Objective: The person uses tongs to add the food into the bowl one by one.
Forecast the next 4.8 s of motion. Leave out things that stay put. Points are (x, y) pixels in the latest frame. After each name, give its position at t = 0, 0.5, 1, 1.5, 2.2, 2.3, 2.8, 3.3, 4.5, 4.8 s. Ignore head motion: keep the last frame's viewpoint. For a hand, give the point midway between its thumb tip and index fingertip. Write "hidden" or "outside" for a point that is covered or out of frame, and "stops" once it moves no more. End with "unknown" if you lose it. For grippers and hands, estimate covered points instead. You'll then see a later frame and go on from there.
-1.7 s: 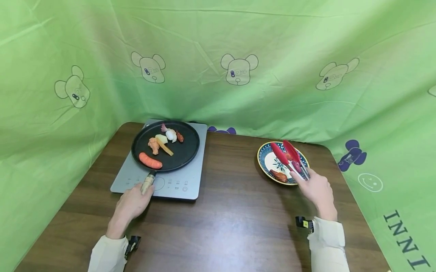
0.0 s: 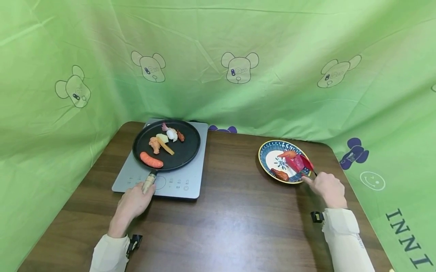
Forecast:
red-tipped tongs: (305, 168) (305, 169) (306, 171) (305, 171) (304, 171) (304, 170) (297, 168) (284, 165) (240, 155) (227, 155)
red chili pepper: (299, 162) (299, 162) (298, 163) (297, 163) (296, 161) (295, 160) (289, 157) (276, 154) (229, 145) (216, 145)
right hand: (316, 185) (318, 186) (320, 185) (318, 185) (317, 184) (317, 184) (310, 180) (299, 176) (252, 170) (240, 168)

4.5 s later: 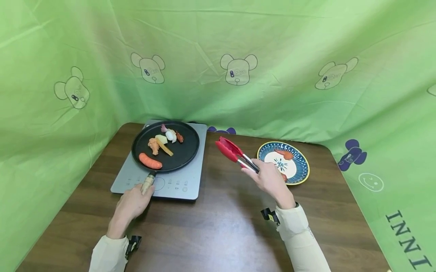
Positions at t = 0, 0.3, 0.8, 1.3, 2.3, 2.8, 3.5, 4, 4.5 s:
red-tipped tongs: (239, 156) (226, 155) (214, 157) (202, 157) (200, 144) (198, 140) (196, 136) stops
red chili pepper: (228, 146) (215, 146) (202, 148) (190, 149) (191, 138) (189, 134) stops
right hand: (251, 170) (239, 168) (226, 169) (214, 169) (212, 156) (210, 150) (208, 146) stops

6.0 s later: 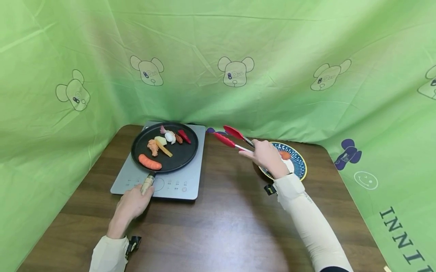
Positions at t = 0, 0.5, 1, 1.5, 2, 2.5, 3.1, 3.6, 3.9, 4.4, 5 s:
red-tipped tongs: (237, 141) (256, 145) (275, 152) (291, 158) (296, 161) (297, 161) (297, 163) (299, 164) stops
right hand: (251, 153) (270, 158) (288, 161) (303, 165) (310, 167) (311, 166) (309, 169) (312, 173) stops

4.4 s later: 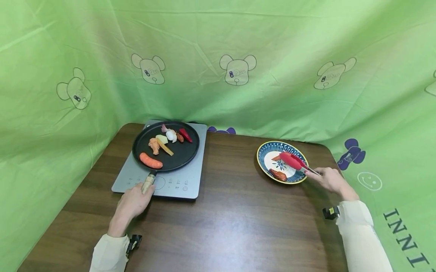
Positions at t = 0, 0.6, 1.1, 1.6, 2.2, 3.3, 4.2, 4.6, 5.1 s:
red-tipped tongs: (301, 165) (302, 165) (303, 162) (303, 163) (297, 162) (273, 155) (244, 153) (234, 149) (225, 148)
orange-brown chicken drumstick: (281, 158) (282, 155) (282, 151) (281, 150) (275, 147) (251, 141) (222, 141) (210, 141) (199, 140)
right hand: (315, 175) (316, 174) (316, 174) (315, 174) (309, 171) (284, 166) (257, 165) (246, 162) (236, 160)

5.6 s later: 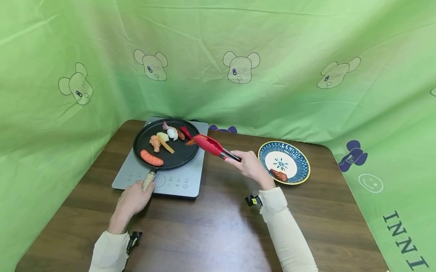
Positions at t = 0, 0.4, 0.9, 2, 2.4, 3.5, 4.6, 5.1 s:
red-tipped tongs: (218, 149) (210, 148) (202, 146) (193, 137) (192, 136) (181, 135) (186, 137) (207, 138)
orange-brown chicken drumstick: (193, 141) (186, 141) (178, 140) (172, 132) (173, 132) (171, 134) (172, 145) (172, 145)
right hand: (230, 161) (222, 160) (215, 158) (206, 149) (204, 147) (192, 144) (199, 144) (221, 149)

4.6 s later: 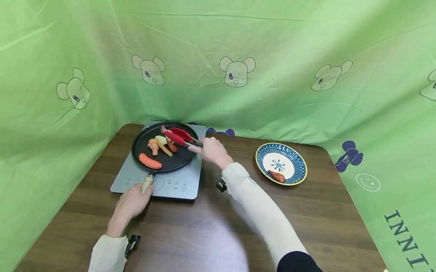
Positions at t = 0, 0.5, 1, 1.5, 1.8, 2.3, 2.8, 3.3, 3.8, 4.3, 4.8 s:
red-tipped tongs: (184, 139) (205, 140) (227, 143) (249, 151) (263, 157) (282, 164) (294, 174) (294, 177) (292, 177) (294, 176) (299, 173)
dark brown chicken wing: (277, 176) (277, 176) (277, 176) (277, 176) (277, 176) (277, 176) (277, 176) (277, 176) (279, 174) (281, 170) (285, 165)
right hand: (197, 147) (219, 151) (241, 155) (265, 167) (280, 173) (300, 179) (308, 183) (309, 184) (309, 187) (310, 188) (314, 184)

